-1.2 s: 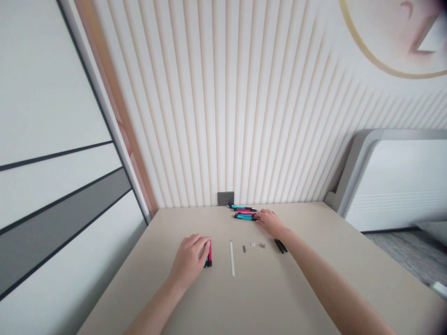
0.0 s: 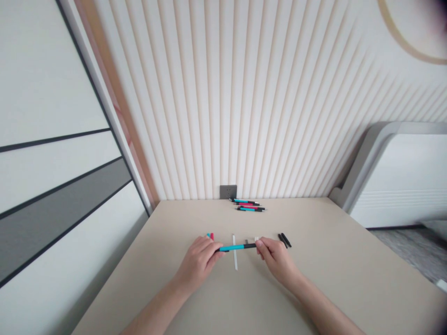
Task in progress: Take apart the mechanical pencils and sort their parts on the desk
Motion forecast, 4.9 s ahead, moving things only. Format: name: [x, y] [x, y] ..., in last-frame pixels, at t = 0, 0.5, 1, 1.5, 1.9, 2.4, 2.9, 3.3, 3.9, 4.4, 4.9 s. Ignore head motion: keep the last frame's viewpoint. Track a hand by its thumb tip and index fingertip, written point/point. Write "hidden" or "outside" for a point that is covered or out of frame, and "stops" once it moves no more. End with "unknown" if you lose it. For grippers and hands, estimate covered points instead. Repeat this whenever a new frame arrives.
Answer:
small silver pencil tip: hidden hidden [254, 243] [256, 240] [276, 225] [270, 238] [266, 238] stops
left hand: [222, 254]/[222, 253] [220, 250]/[218, 254] [218, 248]/[217, 255] [218, 247]/[215, 255] [217, 245]/[215, 255] [217, 245]/[216, 254] [218, 247]/[217, 255] [220, 248]/[218, 255] [223, 253]/[217, 269] [221, 251]/[219, 260] [222, 253]/[219, 260]
right hand: [257, 242]/[259, 258] [257, 244]/[252, 251] [256, 245]/[251, 244] [258, 242]/[253, 240] [276, 226]/[272, 223] [272, 243]/[267, 238] [270, 240]/[264, 238] [262, 243]/[256, 238] [251, 253]/[252, 263] [253, 255]/[248, 252] [250, 259]/[248, 254]

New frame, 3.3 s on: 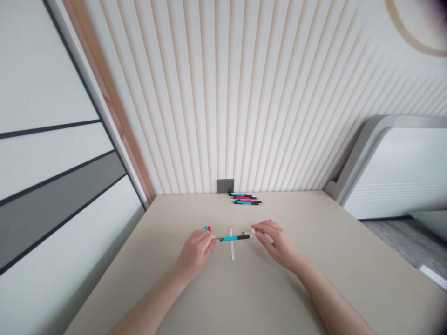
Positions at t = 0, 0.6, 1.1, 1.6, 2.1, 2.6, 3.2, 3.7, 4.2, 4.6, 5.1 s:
black pencil grip: hidden hidden hidden hidden hidden hidden hidden [257, 246] [257, 251] [262, 266] [261, 264]
thin white inner pencil tube: hidden hidden hidden hidden hidden hidden hidden [244, 242] [241, 245] [245, 265] [247, 265]
left hand: [217, 240]/[215, 246] [219, 245]/[214, 260] [218, 243]/[215, 252] [218, 244]/[215, 251] [219, 245]/[216, 252] [218, 245]/[222, 238] [215, 241]/[219, 238] [213, 241]/[218, 237] [206, 238]/[210, 235] [206, 238]/[211, 235] [214, 246]/[218, 244]
right hand: [258, 235]/[252, 230] [247, 244]/[248, 253] [249, 246]/[244, 243] [246, 250]/[244, 245] [245, 251]/[242, 249] [249, 240]/[246, 247] [248, 242]/[248, 246] [250, 243]/[247, 243] [248, 244]/[246, 248] [252, 262]/[249, 267] [242, 256]/[237, 247]

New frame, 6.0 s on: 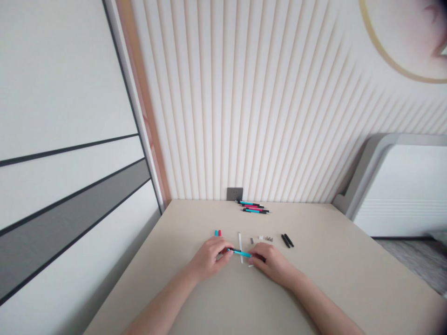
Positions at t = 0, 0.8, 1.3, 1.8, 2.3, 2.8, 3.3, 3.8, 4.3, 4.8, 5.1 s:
turquoise mechanical pencil barrel: [240, 252] [218, 226] stops
left hand: [230, 252]/[233, 252] [211, 229]/[214, 225] stops
right hand: [250, 259]/[249, 262] [257, 248]/[254, 252] [276, 229]/[273, 231] [267, 237]/[261, 225] [261, 234]/[253, 226] [260, 236]/[251, 229] stops

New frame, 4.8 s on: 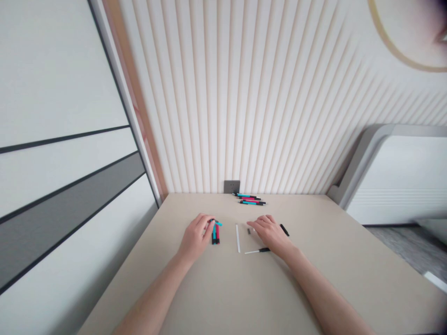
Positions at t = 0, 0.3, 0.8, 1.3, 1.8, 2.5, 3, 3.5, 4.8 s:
turquoise mechanical pencil barrel: [217, 222] [216, 220] [235, 226] [235, 248] [203, 222] [208, 232] [209, 231] [210, 230] hidden
black pencil grip: [264, 249] [264, 249] [264, 249] [265, 249] [265, 249] [268, 248] [266, 250] [264, 247] [256, 238]
thin white inner pencil tube: [252, 251] [252, 251] [252, 251] [252, 252] [252, 252] [253, 253] [252, 250] [249, 242] [244, 232]
left hand: [213, 223]/[216, 221] [212, 222]/[214, 220] [224, 231]/[226, 229] [235, 252]/[234, 251] [202, 225]/[203, 226] [211, 233]/[211, 230] [211, 233]/[212, 229] [212, 231]/[212, 228] [227, 240]/[228, 229]
right hand: [257, 228]/[248, 224] [259, 227]/[249, 222] [248, 236]/[244, 222] [243, 247]/[236, 242] [257, 257]/[263, 257] [263, 250]/[262, 252] [263, 250]/[260, 254] [261, 247]/[257, 250] [252, 240]/[249, 240]

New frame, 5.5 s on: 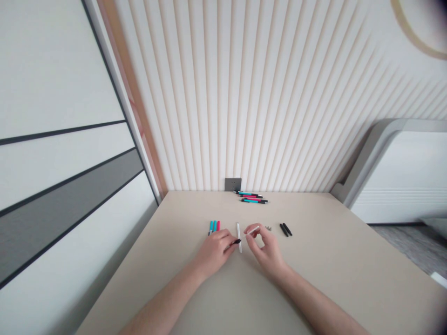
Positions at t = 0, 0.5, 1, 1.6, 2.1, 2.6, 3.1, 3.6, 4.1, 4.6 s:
black pencil grip: [237, 241] [225, 232] [225, 232] [226, 235] [227, 235] [232, 238] [240, 240] [241, 240] [243, 237] [274, 218]
thin white inner pencil tube: [253, 231] [254, 241] [244, 251] [237, 241] [237, 234] stops
left hand: [237, 245]/[239, 244] [226, 234]/[229, 234] [226, 236]/[228, 236] [227, 237]/[229, 237] [227, 237]/[229, 237] [234, 241]/[238, 237] [234, 238]/[236, 237] [233, 244]/[237, 243] [234, 245]/[236, 247] [232, 240]/[233, 244]
right hand: [250, 235]/[248, 236] [254, 241]/[250, 242] [250, 249]/[243, 251] [248, 249]/[240, 242] [239, 255]/[233, 245] [241, 252]/[235, 237] [247, 242]/[245, 241] [249, 240]/[246, 239] [251, 238]/[247, 236] [279, 217]/[275, 212]

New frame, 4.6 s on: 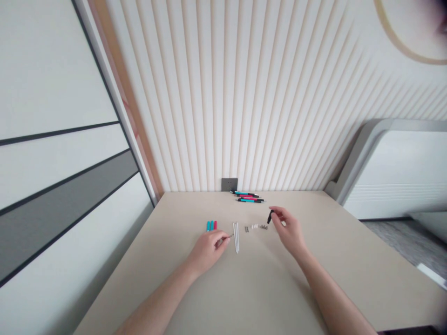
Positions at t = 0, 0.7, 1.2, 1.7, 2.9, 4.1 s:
black pencil grip: [270, 217] [283, 224] [283, 224] [283, 224] [283, 224] hidden
small metal spring: [230, 236] [231, 237] [231, 238] [232, 237] [230, 235] [245, 228]
left hand: [229, 239]/[230, 243] [228, 240]/[230, 242] [229, 241]/[231, 244] [229, 241]/[231, 243] [226, 239]/[228, 242] [242, 229]/[240, 235]
right hand: [274, 215]/[270, 210] [285, 224]/[283, 217] [281, 232]/[279, 218] [276, 226]/[278, 217] [279, 230]/[277, 217] [281, 226]/[274, 217]

